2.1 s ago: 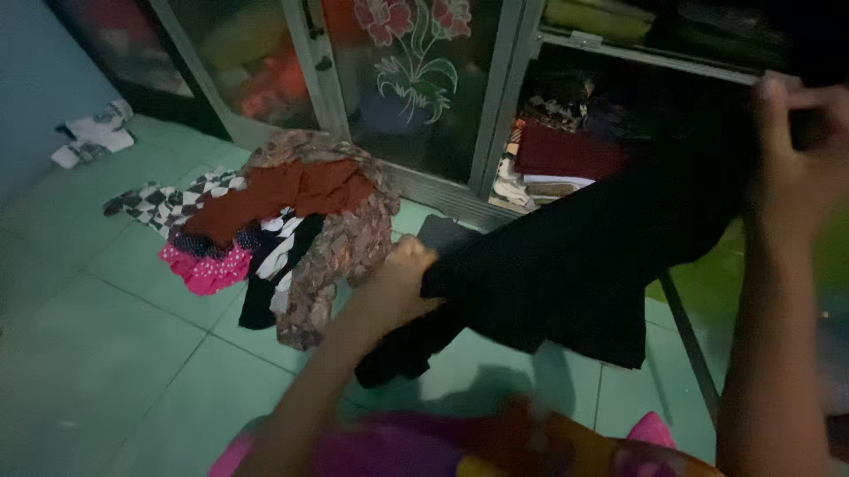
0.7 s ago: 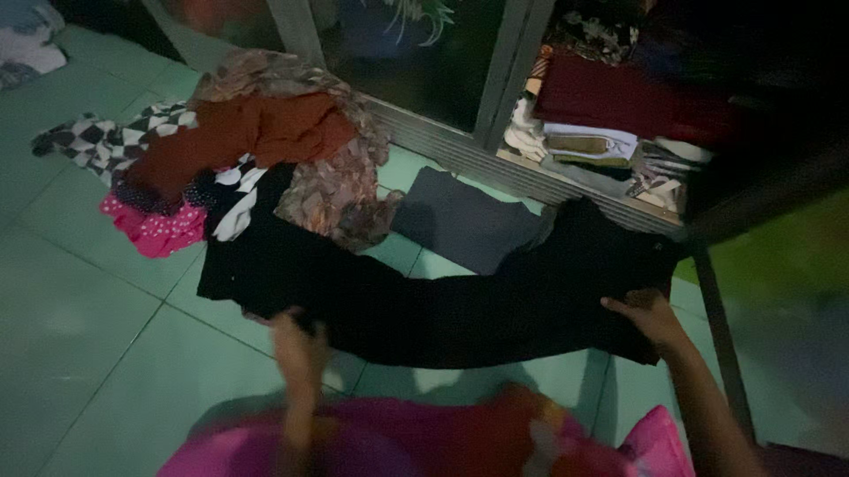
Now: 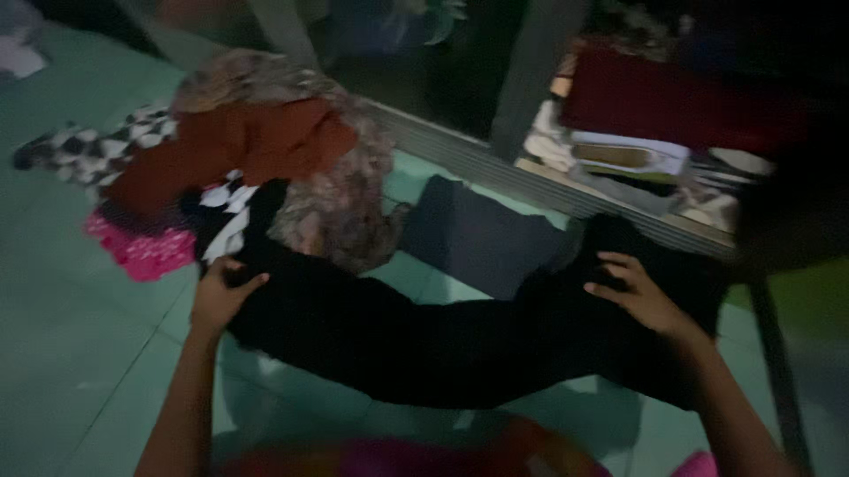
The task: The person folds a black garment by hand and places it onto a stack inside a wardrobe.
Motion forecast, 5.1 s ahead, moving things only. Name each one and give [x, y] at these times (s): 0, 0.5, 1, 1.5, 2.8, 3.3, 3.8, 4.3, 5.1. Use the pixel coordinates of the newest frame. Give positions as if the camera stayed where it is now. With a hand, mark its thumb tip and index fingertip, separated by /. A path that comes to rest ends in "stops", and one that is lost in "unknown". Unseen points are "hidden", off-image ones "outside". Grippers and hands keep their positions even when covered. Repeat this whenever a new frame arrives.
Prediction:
left hand: [265, 278]/[241, 267] [271, 279]/[265, 273] [254, 284]/[231, 273] [277, 260]/[252, 258] [228, 318]/[214, 331] [451, 378]/[439, 361] [430, 379]/[429, 372] [261, 377]/[257, 359] [237, 354]/[232, 351]
right hand: [592, 288]/[598, 262] [604, 292]/[607, 289] [633, 288]/[655, 278] [621, 288]/[651, 283] [637, 286]/[657, 288] [497, 379]/[489, 345] [489, 373]/[465, 350] [515, 390]/[495, 384] [483, 372]/[481, 344]

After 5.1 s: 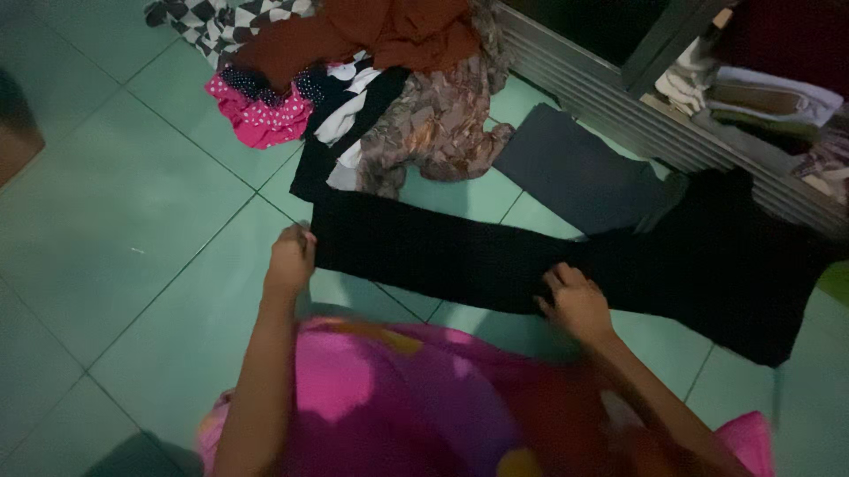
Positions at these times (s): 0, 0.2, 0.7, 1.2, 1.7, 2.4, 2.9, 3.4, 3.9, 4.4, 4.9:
black trousers: [517, 270] [521, 271] [518, 271] [520, 268] [516, 266] [517, 268] [488, 261] [486, 253] [481, 264] [475, 252] [470, 273]
left hand: [311, 237]/[307, 234] [315, 244]/[305, 235] [309, 228]/[309, 212] [299, 211]/[302, 200] [316, 271]/[318, 249] [312, 253]/[311, 242] [255, 229]/[244, 207] [245, 213]/[247, 203] [245, 200]/[247, 198] [246, 231]/[250, 234] [256, 275]/[249, 248]
right hand: [544, 300]/[548, 274] [550, 296]/[550, 277] [572, 299]/[576, 280] [570, 311]/[572, 301] [546, 320]/[537, 303] [567, 315]/[562, 297] [614, 277]/[612, 267] [609, 294]/[573, 272] [592, 290]/[601, 285] [564, 315]/[559, 303] [641, 290]/[681, 290]

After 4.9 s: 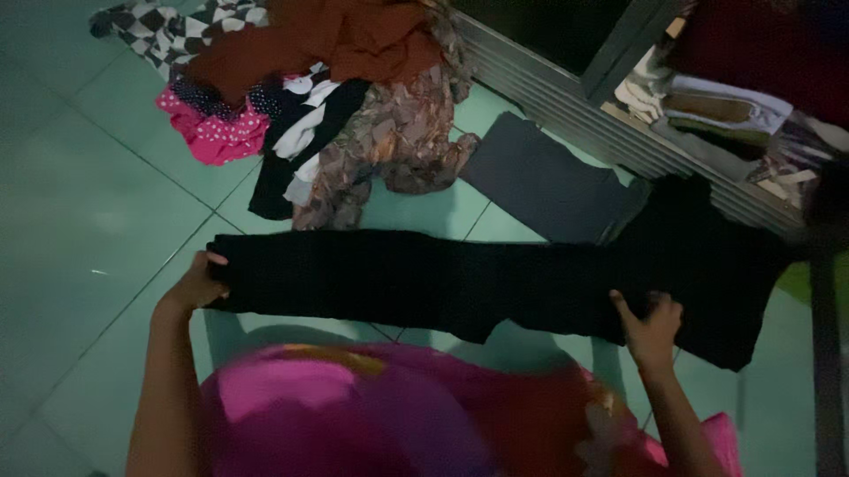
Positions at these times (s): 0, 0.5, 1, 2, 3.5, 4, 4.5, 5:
black trousers: [444, 285] [394, 319] [375, 318] [371, 289] [389, 294] [378, 292] [374, 295] [362, 300]
left hand: [225, 292]/[218, 265] [160, 295]/[175, 249] [244, 276]/[245, 255] [357, 250]/[353, 241] [386, 300]/[387, 285] [384, 256]/[375, 248] [390, 259]/[375, 249] [493, 322]/[478, 304]
right hand: [612, 297]/[650, 295] [601, 300]/[621, 296] [569, 308]/[588, 294] [555, 289]/[562, 270] [566, 347]/[585, 347] [572, 280]/[582, 267] [573, 266]/[581, 257] [568, 319]/[566, 318]

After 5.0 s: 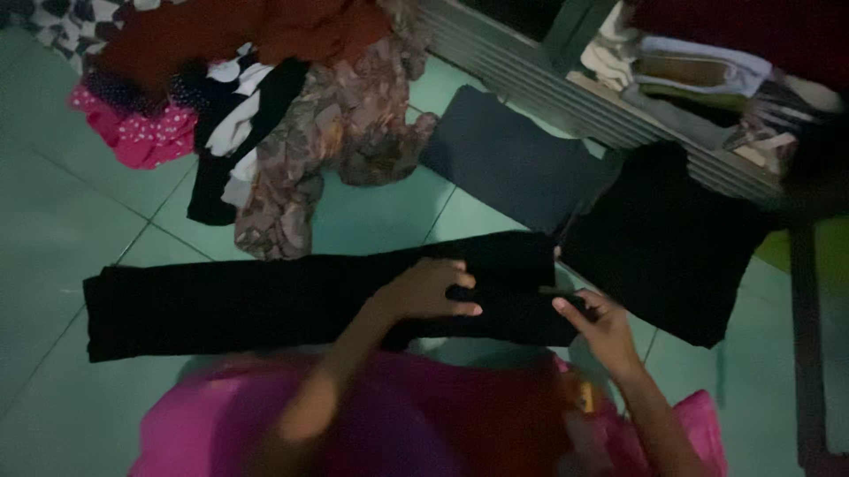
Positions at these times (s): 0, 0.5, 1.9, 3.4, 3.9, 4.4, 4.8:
black trousers: [342, 302] [346, 294] [369, 304] [467, 252] [469, 251] [467, 258] [461, 277]
left hand: [480, 314]/[466, 294] [465, 260]/[449, 247] [163, 316]/[151, 328] [513, 322]/[485, 298] [493, 289]/[472, 287] [466, 273]/[465, 280] [468, 331]/[458, 313]
right hand: [560, 302]/[560, 301] [541, 249]/[562, 253] [552, 288]/[599, 287] [696, 263]/[711, 259] [706, 241]/[724, 222] [717, 248]/[745, 235] [665, 306]/[700, 289]

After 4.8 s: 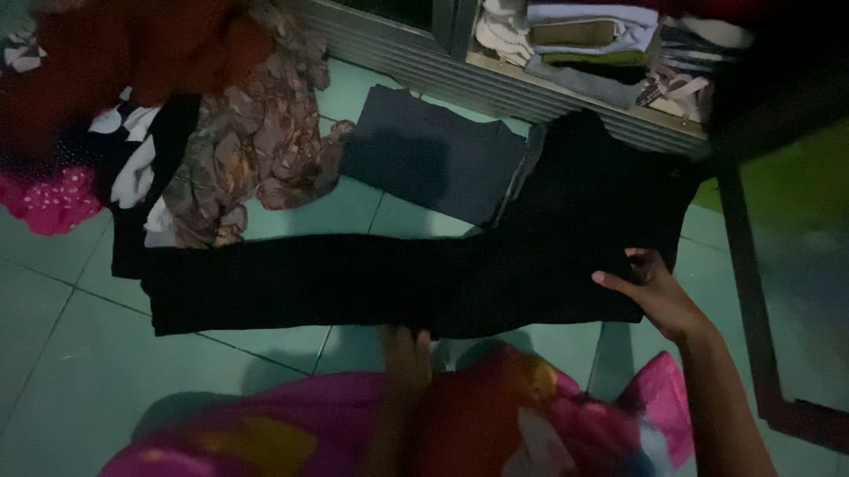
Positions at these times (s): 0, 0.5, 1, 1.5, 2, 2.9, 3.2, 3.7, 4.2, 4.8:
black trousers: [405, 282] [408, 285] [411, 286] [410, 286] [415, 281] [464, 317] [417, 342] [389, 424] [393, 407] [296, 373]
left hand: [421, 335]/[412, 318] [448, 332]/[437, 326] [443, 349]/[441, 347] [446, 351]/[442, 348] [467, 341]/[463, 317] [390, 329]/[379, 293] [345, 363]/[328, 313] [397, 310]/[427, 253] [387, 350]/[417, 271] [241, 244]/[256, 261]
right hand: [598, 275]/[634, 251] [601, 227]/[633, 208] [603, 218]/[613, 228] [611, 211]/[620, 210] [612, 258]/[633, 263] [674, 273]/[688, 212] [593, 341]/[603, 250] [406, 433]/[392, 283] [471, 328]/[487, 251] [484, 258]/[466, 214]

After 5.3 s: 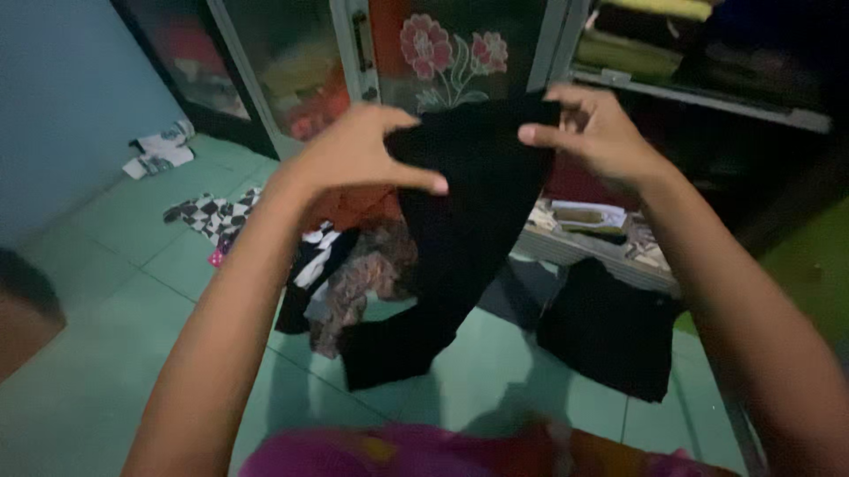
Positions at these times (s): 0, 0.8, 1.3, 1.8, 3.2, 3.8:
black trousers: [458, 245] [478, 185] [472, 186] [419, 199] [459, 222] [441, 259]
left hand: [437, 184]/[422, 139] [430, 64]/[409, 14] [428, 53]/outside [350, 73]/outside [422, 79]/[417, 34] [413, 159]/[376, 124]
right hand: [524, 135]/[539, 129] [536, 29]/[571, 23] [535, 12]/[569, 14] [552, 41]/[568, 26] [501, 48]/[535, 22] [508, 140]/[534, 101]

